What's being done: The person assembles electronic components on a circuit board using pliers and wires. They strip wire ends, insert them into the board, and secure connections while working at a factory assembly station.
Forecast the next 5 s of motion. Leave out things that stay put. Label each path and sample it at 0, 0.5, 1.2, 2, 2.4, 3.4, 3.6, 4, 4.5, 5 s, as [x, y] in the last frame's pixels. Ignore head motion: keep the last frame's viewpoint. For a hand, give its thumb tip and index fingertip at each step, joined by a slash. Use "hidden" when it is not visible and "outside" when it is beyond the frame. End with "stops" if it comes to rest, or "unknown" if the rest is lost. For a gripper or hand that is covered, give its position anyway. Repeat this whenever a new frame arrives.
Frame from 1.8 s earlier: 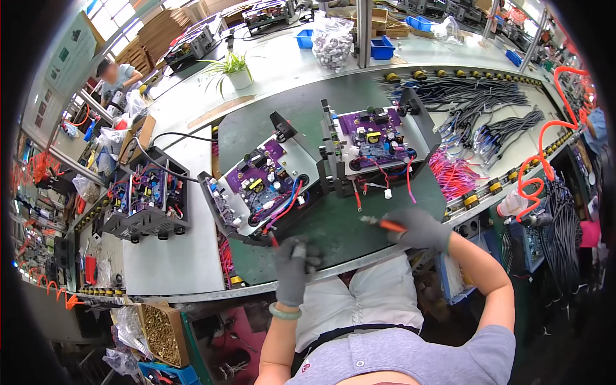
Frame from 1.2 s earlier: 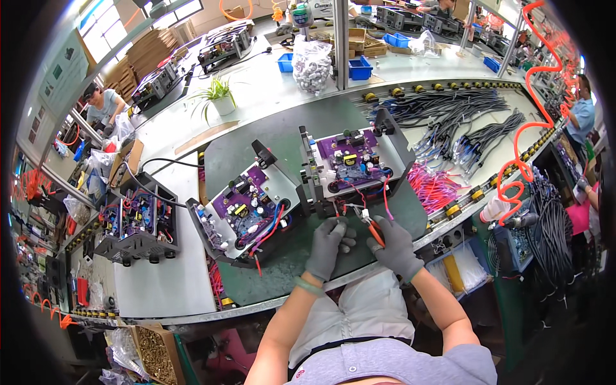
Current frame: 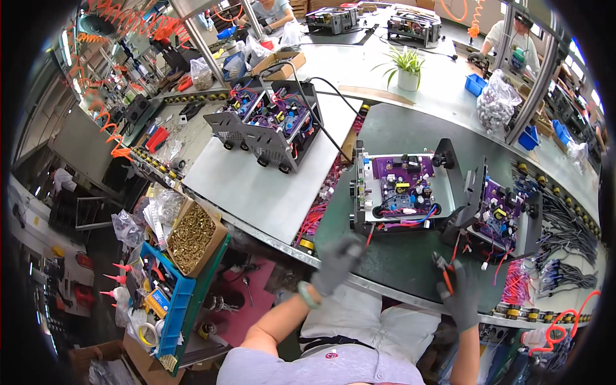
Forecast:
orange-handled cutting pliers: [445, 270] [436, 266] [480, 273] stops
open metal chassis with purple circuit board: [404, 188] [404, 188] [403, 187] [428, 209] [442, 216] [448, 222] stops
light gray conveyor pallet: [269, 173] [267, 162] [206, 129] stops
black wired chassis with power cord: [283, 127] [277, 127] [199, 113] stops
black wired chassis with circuit board: [239, 115] [239, 111] [182, 92] [182, 92] [182, 92] hidden hidden hidden hidden hidden
left hand: [362, 245]/[363, 235] [300, 215]/[298, 191] [363, 217]/[359, 195] [382, 235]/[374, 214] [390, 248]/[387, 220] [446, 205]/[446, 189] [448, 203]/[447, 190] [450, 203]/[450, 191] stops
right hand: [438, 288]/[453, 264] [447, 280]/[457, 261] [448, 161]/[447, 152] [465, 177]/[473, 176] [471, 187]/[464, 178] [477, 200]/[473, 199] [480, 200]/[475, 199] [477, 199]/[475, 199] [472, 196]/[469, 194] [481, 203]/[473, 201]

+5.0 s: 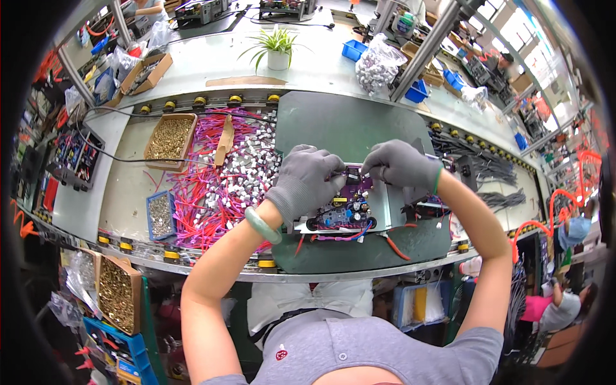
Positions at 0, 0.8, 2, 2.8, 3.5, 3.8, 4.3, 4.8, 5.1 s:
left hand: [340, 179]/[338, 170] [342, 178]/[337, 169] [359, 203]/[357, 196] [327, 242]/[320, 235] [364, 188]/[365, 181] [362, 197]/[357, 193] [322, 248]/[324, 228] [326, 237]/[317, 232] [326, 237]/[319, 232]
right hand: [374, 173]/[365, 172] [369, 167]/[369, 165] [384, 181]/[379, 166] [374, 209]/[374, 200] [362, 192]/[367, 187] [369, 191]/[371, 188] [355, 198]/[361, 197] [363, 201]/[367, 198] [362, 205]/[361, 203]

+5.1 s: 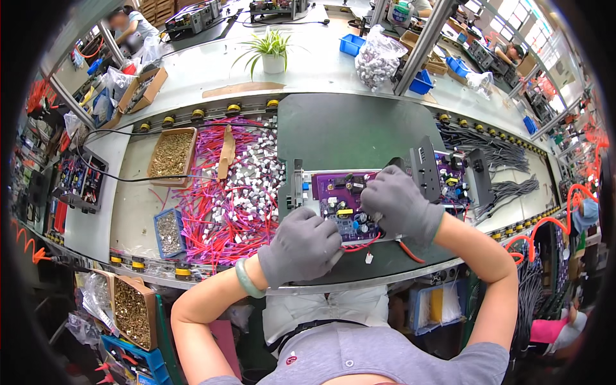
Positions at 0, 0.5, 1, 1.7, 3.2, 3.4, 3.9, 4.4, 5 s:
left hand: [336, 249]/[328, 245] [324, 270]/[320, 260] [366, 242]/[368, 213] [377, 188]/[369, 196] [319, 235]/[312, 236] [315, 261]/[321, 257] [312, 164]/[313, 169] [305, 162]/[310, 174] [306, 166]/[310, 174]
right hand: [373, 213]/[371, 210] [363, 233]/[363, 229] [389, 206]/[391, 200] [383, 198]/[389, 198] [347, 311]/[338, 302] [314, 309]/[302, 296] [326, 250]/[314, 236] [311, 250]/[313, 240] [314, 236]/[316, 226]

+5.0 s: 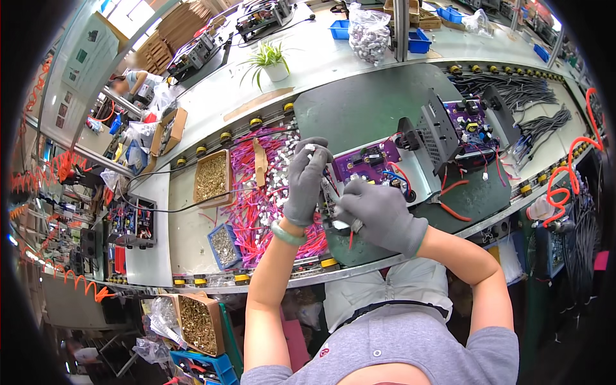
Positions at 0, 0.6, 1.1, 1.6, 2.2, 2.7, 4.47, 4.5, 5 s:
left hand: [321, 152]/[329, 159] [321, 152]/[331, 160] [324, 153]/[332, 160] [321, 150]/[331, 157] [293, 160]/[304, 164] [291, 165]/[302, 168] [302, 209]/[281, 173] stops
right hand: [345, 215]/[345, 205] [360, 210]/[360, 206] [355, 218]/[355, 212] [349, 230]/[350, 221] [326, 222]/[332, 214] [327, 227]/[326, 217] [308, 195]/[313, 197] [308, 195]/[314, 198] [313, 194]/[317, 195]

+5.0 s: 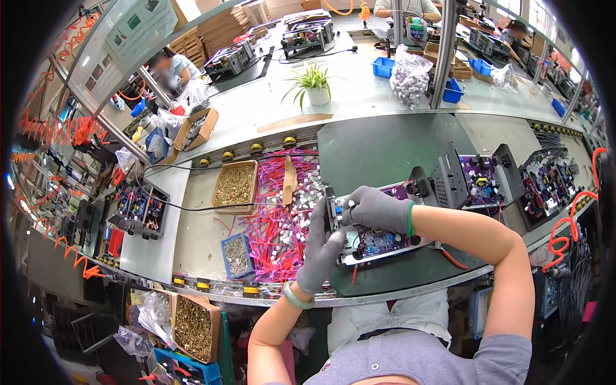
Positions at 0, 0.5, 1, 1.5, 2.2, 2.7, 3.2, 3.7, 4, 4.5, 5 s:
thin wire with white connectors: hidden hidden hidden hidden hidden hidden [290, 228] [281, 194] [394, 172] [373, 195] [377, 195]
left hand: [339, 233]/[324, 196] [346, 191]/[341, 182] [339, 219]/[328, 185] [338, 240]/[333, 204] [312, 207]/[318, 201] [308, 205]/[307, 203] [293, 236]/[292, 229] [284, 202]/[290, 199] [385, 188]/[388, 183] [364, 206]/[360, 204] [361, 212]/[358, 210]
right hand: [349, 220]/[350, 222] [353, 203]/[353, 198] [361, 209]/[357, 206] [359, 219]/[362, 216] [365, 216]/[359, 202] [409, 210]/[404, 203] [409, 211]/[406, 205] [406, 211]/[402, 202] [382, 209]/[386, 195] [396, 209]/[393, 194] [401, 207]/[400, 198]

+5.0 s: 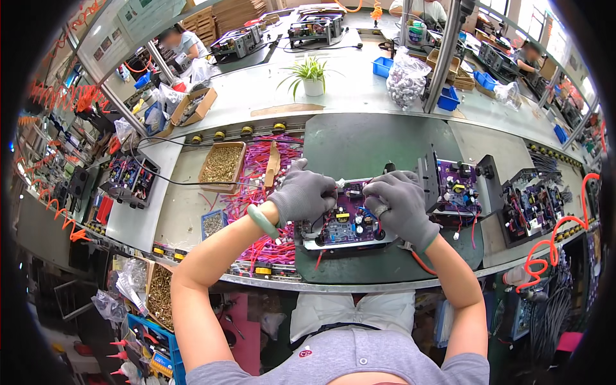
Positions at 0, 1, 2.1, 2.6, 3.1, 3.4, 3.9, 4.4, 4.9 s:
thin wire with white connectors: [346, 187] [325, 183] [317, 199] [316, 201] [317, 202] [317, 200] [319, 206] stops
red wire with white connector: hidden hidden hidden hidden hidden hidden hidden [238, 219] [263, 178]
left hand: [331, 202]/[328, 199] [321, 185]/[318, 178] [302, 205]/[301, 194] [303, 206]/[302, 193] [302, 207]/[303, 191] [305, 203]/[306, 193] [262, 240]/[253, 234] [243, 216]/[241, 219] [260, 188]/[260, 187]
right hand: [369, 201]/[369, 192] [332, 200]/[331, 188] [328, 197]/[327, 194] [328, 201]/[327, 198] [328, 199]/[327, 196] [326, 198]/[323, 194] [375, 209]/[371, 193] [373, 213]/[370, 197] [371, 212]/[366, 197]

